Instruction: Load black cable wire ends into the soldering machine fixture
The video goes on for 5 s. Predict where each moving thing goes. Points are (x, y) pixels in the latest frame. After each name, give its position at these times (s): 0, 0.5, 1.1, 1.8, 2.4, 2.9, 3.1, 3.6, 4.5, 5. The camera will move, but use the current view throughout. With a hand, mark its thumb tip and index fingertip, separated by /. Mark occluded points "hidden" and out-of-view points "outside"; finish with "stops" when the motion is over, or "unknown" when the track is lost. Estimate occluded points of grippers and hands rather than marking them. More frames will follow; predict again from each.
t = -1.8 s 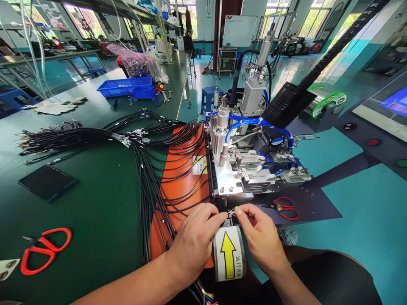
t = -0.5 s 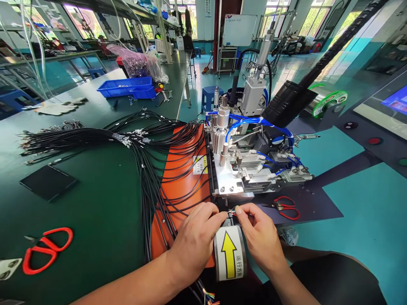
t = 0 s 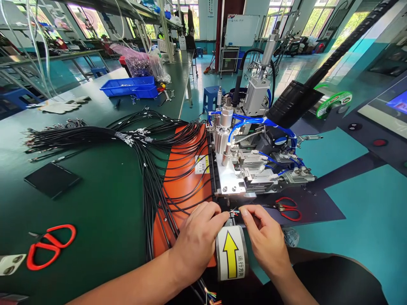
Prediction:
right hand: (244, 210)/(239, 211) (243, 214)/(239, 214) (244, 216)/(238, 213) (247, 218)/(241, 214) (246, 220)/(239, 214) (245, 221)/(238, 213) (246, 221)/(238, 214) (246, 219)/(238, 211) (247, 223)/(238, 214) (246, 222)/(238, 214)

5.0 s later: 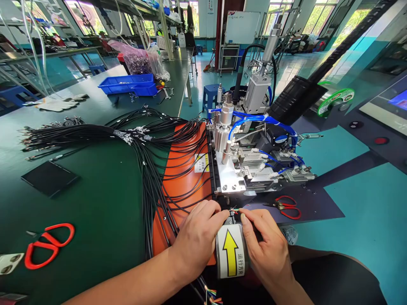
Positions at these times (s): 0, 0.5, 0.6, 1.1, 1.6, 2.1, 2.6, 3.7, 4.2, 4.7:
left hand: (221, 222)/(230, 218) (220, 221)/(230, 218) (221, 221)/(230, 218) (222, 219)/(230, 218) (224, 221)/(232, 218) (225, 220)/(232, 217) (225, 221)/(233, 217) (216, 218)/(221, 220) (213, 223)/(217, 223) (220, 225)/(225, 226)
right hand: (246, 221)/(238, 212) (237, 206)/(236, 213) (238, 206)/(236, 213) (239, 207)/(237, 214) (239, 205)/(237, 213) (246, 208)/(243, 212) (240, 210)/(238, 219) (238, 204)/(237, 215) (244, 229)/(240, 233) unknown

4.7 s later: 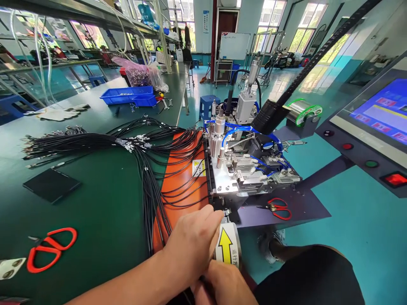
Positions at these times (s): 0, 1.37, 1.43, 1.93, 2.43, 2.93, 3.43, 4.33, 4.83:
black cable with colored wire ends: hidden (228, 254) (229, 253) (236, 237) (234, 225) (230, 216) (229, 216) (231, 219) (231, 220)
left hand: (216, 223)/(221, 225) (218, 257)/(211, 262) (218, 257)/(213, 260) (221, 248)/(228, 240) (228, 232)/(230, 234) (226, 226)/(226, 231) stops

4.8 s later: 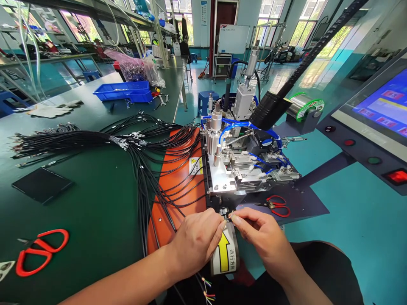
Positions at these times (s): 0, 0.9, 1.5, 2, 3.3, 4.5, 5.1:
black cable with colored wire ends: (228, 219) (228, 219) (228, 218) (228, 218) (225, 210) stops
left hand: (223, 228)/(223, 232) (224, 226)/(222, 233) (223, 225)/(220, 232) (223, 224)/(219, 232) (212, 219)/(224, 214) stops
right hand: (233, 217)/(229, 220) (236, 213)/(232, 222) (236, 215)/(232, 218) (234, 212)/(233, 221) (231, 205)/(229, 214) stops

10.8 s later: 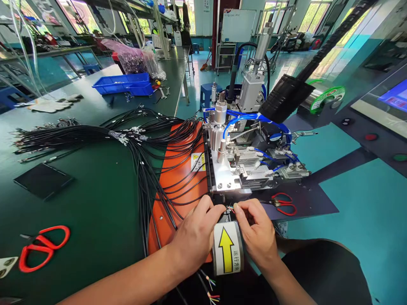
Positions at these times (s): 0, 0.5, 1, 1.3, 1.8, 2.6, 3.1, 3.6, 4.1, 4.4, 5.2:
left hand: (213, 218)/(226, 213) (213, 218)/(226, 213) (213, 219)/(226, 214) (214, 219)/(225, 214) (213, 219)/(225, 214) (215, 219)/(226, 215) (214, 219)/(226, 215) (215, 219)/(226, 216) (216, 219)/(227, 214) (217, 219)/(227, 215) (213, 216)/(217, 217)

